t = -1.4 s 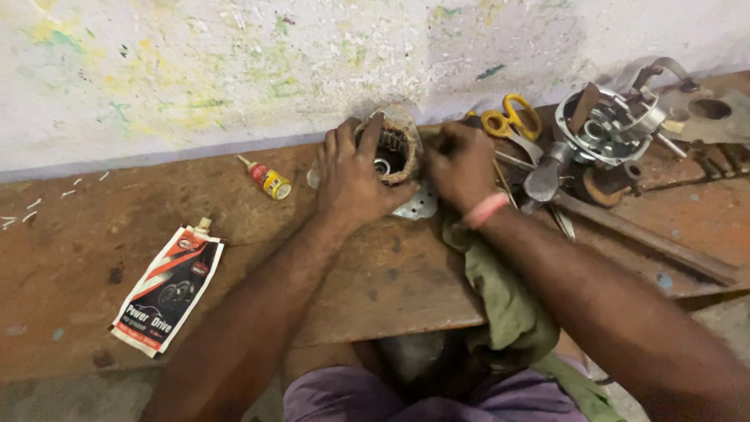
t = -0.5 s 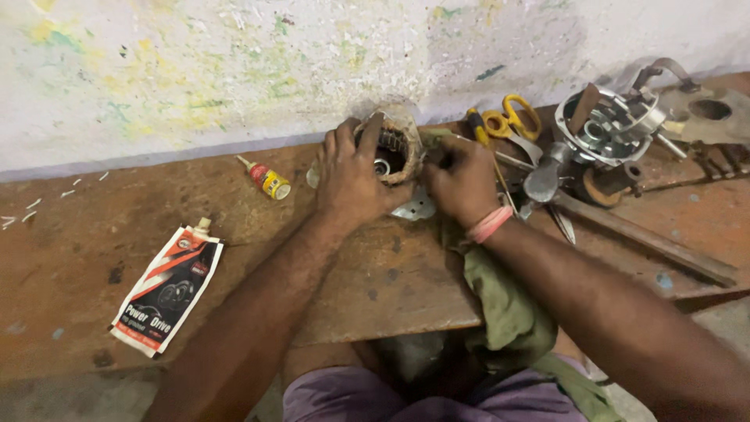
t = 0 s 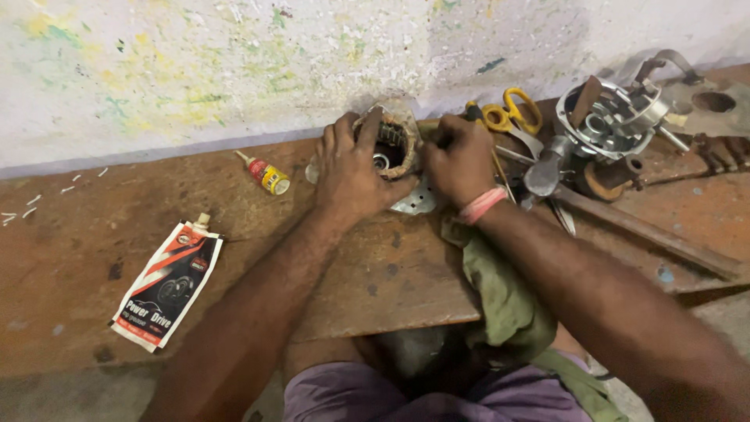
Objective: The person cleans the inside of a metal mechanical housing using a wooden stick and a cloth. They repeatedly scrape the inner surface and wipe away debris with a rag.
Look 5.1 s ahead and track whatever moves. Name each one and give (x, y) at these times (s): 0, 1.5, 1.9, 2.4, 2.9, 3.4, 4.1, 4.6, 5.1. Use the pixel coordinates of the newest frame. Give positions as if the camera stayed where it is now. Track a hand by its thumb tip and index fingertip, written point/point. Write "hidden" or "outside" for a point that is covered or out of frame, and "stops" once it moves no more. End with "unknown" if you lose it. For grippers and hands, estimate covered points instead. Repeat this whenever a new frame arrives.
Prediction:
small gray piece of sandpaper: hidden hidden hidden (452, 172) (436, 195) (431, 189) (432, 184) (434, 191) (432, 177)
left hand: (411, 183)/(375, 111) (411, 182)/(376, 109) (411, 181)/(376, 109) (402, 199)/(394, 113) (410, 185)/(392, 111) stops
right hand: (428, 150)/(435, 147) (427, 143)/(432, 139) (423, 137)/(434, 135) (448, 133)/(459, 134) (427, 146)/(440, 147) (426, 144)/(437, 143) (424, 140)/(434, 140) (423, 141)/(434, 144) (423, 134)/(435, 132)

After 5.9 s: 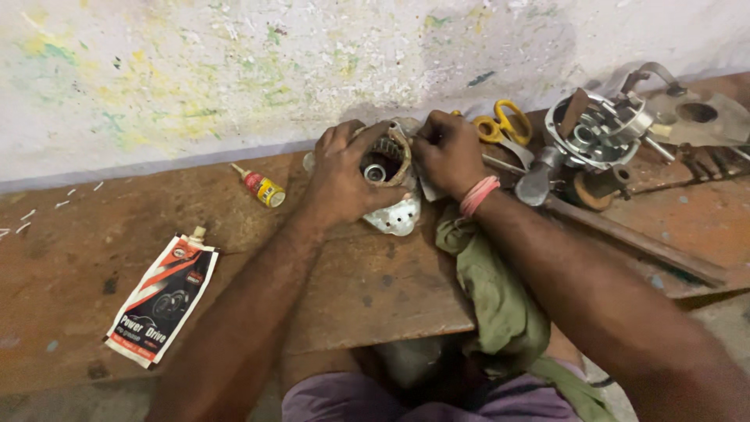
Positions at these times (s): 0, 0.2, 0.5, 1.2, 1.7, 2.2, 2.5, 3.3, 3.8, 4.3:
small gray piece of sandpaper: (427, 184) (458, 173) (441, 181) hidden hidden hidden hidden hidden hidden hidden
left hand: (403, 197)/(386, 123) (396, 202)/(389, 129) (387, 210)/(401, 138) (403, 191)/(407, 137) (403, 195)/(406, 137) (404, 194)/(404, 137) (401, 192)/(401, 135) (402, 194)/(402, 137) (403, 192)/(402, 134) (396, 198)/(405, 142)
right hand: (415, 138)/(426, 139) (450, 126)/(461, 134) (436, 149)/(448, 149) (432, 163)/(442, 162) (426, 165)/(433, 161) (428, 152)/(436, 149) (426, 160)/(433, 157) (428, 158)/(435, 158) (427, 162)/(433, 154) (447, 129)/(461, 135)

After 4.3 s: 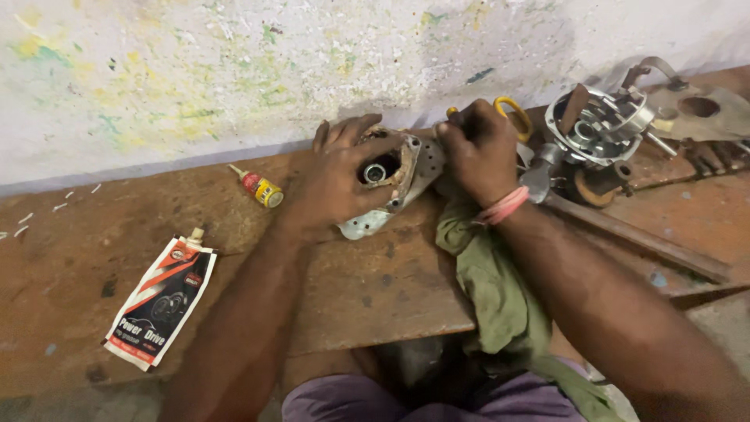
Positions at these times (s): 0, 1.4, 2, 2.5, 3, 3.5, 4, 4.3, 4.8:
left hand: (392, 198)/(400, 142) (401, 189)/(391, 125) (402, 188)/(386, 122) (404, 186)/(380, 116) (405, 184)/(379, 112) (404, 185)/(369, 107) (400, 190)/(380, 126) (403, 228)/(381, 174) (415, 216)/(390, 179)
right hand: (441, 128)/(455, 134) (426, 160)/(427, 147) (419, 142)/(430, 140) (415, 139)/(423, 137) (418, 141)/(426, 139) (420, 145)/(431, 143) (440, 116)/(456, 122) (437, 140)/(455, 135) (423, 140)/(434, 138)

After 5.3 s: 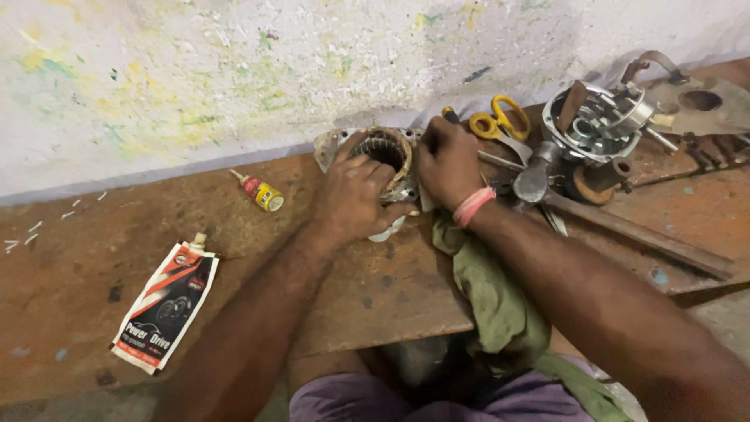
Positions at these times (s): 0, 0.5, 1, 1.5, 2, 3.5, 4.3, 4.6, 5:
small gray piece of sandpaper: (424, 196) (426, 214) (425, 206) (423, 206) (431, 217) (468, 179) (446, 211) (436, 207) (431, 216)
left hand: (412, 212)/(388, 178) (410, 211)/(396, 169) (408, 211)/(391, 174) (408, 212)/(390, 178) (411, 210)/(396, 172) (391, 204)/(379, 157) (372, 171)/(344, 126) (363, 169)/(351, 129) (362, 168)/(350, 128)
right hand: (421, 146)/(427, 142) (420, 155)/(424, 149) (421, 154)/(428, 154) (423, 154)/(432, 154) (424, 158)/(432, 155) (460, 121)/(469, 130) (423, 172)/(435, 169) (421, 159)/(427, 155) (423, 159)/(427, 155)

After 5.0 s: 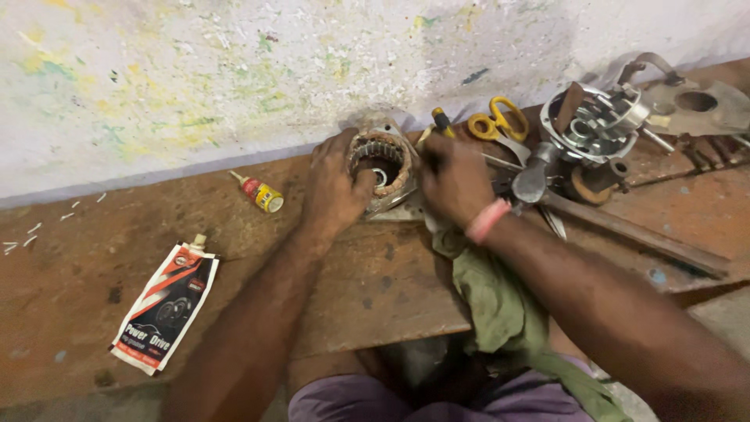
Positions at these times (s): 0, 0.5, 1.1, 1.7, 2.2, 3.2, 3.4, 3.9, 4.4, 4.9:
metal motor housing with copper windings: (380, 169) (380, 170) (382, 172) (389, 181) (382, 173) stops
small gray piece of sandpaper: (431, 217) (425, 218) (443, 165) (409, 161) (443, 138) (425, 191) (430, 202) (426, 184) (420, 169) (431, 170)
left hand: (362, 169)/(350, 129) (362, 172)/(350, 130) (368, 165)/(348, 125) (379, 156)/(378, 159) (372, 160)/(335, 114) (356, 169)/(350, 131) (356, 169)/(351, 131) stops
right hand: (423, 160)/(427, 156) (416, 160)/(421, 153) (448, 117)/(459, 125) (428, 156)/(439, 130) (443, 140)/(454, 138) (413, 150)/(426, 147) (415, 158)/(427, 154) (416, 145)/(426, 148) (402, 129)/(412, 131) (410, 137)/(424, 138)

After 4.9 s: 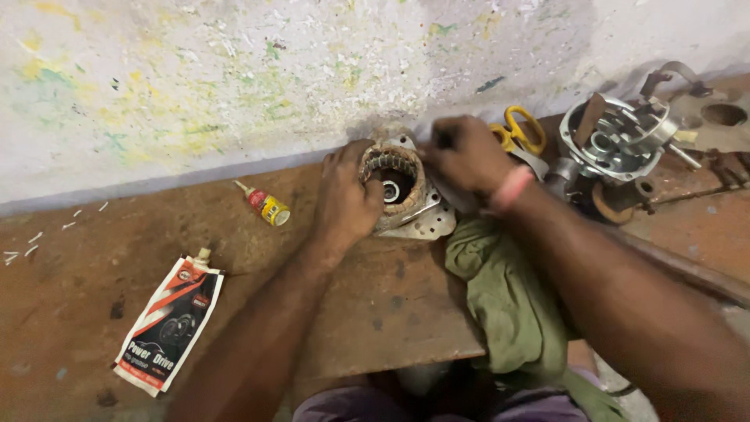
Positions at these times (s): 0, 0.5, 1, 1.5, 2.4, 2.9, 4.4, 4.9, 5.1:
small gray piece of sandpaper: (443, 185) (448, 160) (393, 131) (393, 132) (410, 140) hidden hidden hidden hidden
right hand: (423, 151)/(437, 153) (446, 131)/(457, 141) (409, 141)/(426, 141) (401, 140)/(422, 135) (415, 147)/(431, 140) (417, 150)/(436, 146) (484, 161)/(498, 148) (474, 177)/(458, 162) (468, 177)/(451, 162)

